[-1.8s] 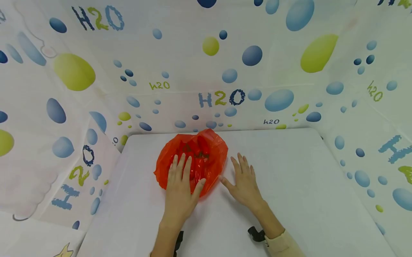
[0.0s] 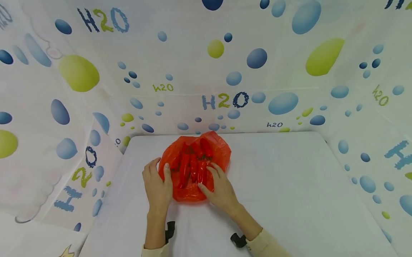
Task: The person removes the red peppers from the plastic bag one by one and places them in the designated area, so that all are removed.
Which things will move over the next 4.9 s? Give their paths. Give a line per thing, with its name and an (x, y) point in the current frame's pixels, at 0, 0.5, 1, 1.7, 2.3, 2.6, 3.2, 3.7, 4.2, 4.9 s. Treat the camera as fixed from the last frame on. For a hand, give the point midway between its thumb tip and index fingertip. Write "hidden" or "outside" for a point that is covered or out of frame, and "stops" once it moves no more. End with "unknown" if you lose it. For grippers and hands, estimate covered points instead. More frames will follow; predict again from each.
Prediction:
red pepper: (202, 173) (202, 173) (202, 172) (203, 172) (204, 171) (205, 171) (208, 169) (212, 167) (218, 166) (227, 163)
left hand: (159, 162) (162, 163) (159, 167) (158, 170) stops
right hand: (198, 176) (195, 176) (196, 173) (198, 177) (201, 176) (202, 175) (205, 174) (209, 171) (215, 170) (224, 166)

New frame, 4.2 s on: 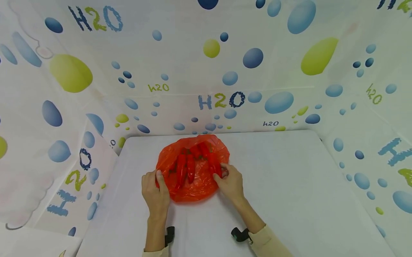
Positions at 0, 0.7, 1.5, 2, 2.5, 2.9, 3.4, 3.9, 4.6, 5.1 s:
red pepper: (215, 166) (225, 163) (236, 163) (243, 161) (250, 158) (253, 152) (253, 152) (254, 151) stops
right hand: (212, 170) (221, 166) (232, 166) (239, 164) (247, 162) (250, 159) (251, 159) (251, 158) (254, 157) (246, 152)

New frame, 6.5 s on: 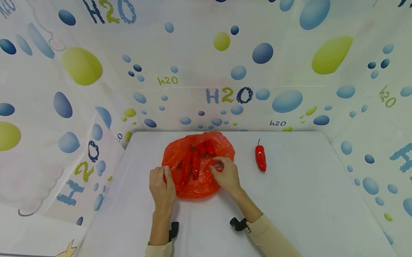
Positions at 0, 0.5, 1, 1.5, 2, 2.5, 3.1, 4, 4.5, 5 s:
right hand: (207, 163) (199, 165) (193, 167) (191, 167) (190, 168) (192, 170) (193, 169) (196, 167) (198, 166) (200, 167)

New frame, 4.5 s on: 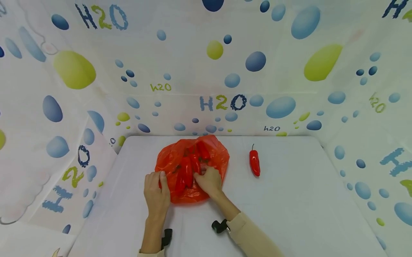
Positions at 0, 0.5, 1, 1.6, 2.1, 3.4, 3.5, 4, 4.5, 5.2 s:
red pepper: (196, 164) (197, 164) (199, 164) (202, 162) (207, 160) (231, 155) (233, 155) (240, 158) (246, 160) (252, 160)
right hand: (192, 171) (193, 171) (195, 171) (199, 170) (204, 168) (225, 162) (227, 162) (235, 165) (241, 165) (247, 166)

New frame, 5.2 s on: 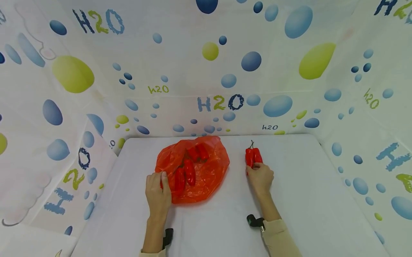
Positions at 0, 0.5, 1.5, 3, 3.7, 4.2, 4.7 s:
right hand: (246, 165) (249, 165) (245, 159) (195, 170) (187, 178) stops

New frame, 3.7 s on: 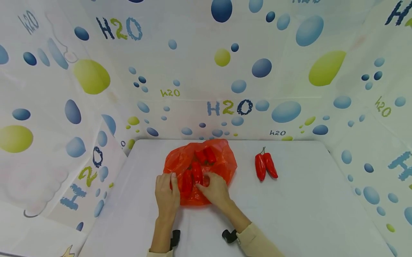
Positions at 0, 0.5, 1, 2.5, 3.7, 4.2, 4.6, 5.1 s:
red pepper: (198, 173) (197, 174) (198, 172) (198, 170) (200, 167) (201, 167) (204, 167) (204, 172)
right hand: (195, 180) (194, 183) (196, 180) (198, 180) (200, 178) (201, 177) (204, 177) (208, 181)

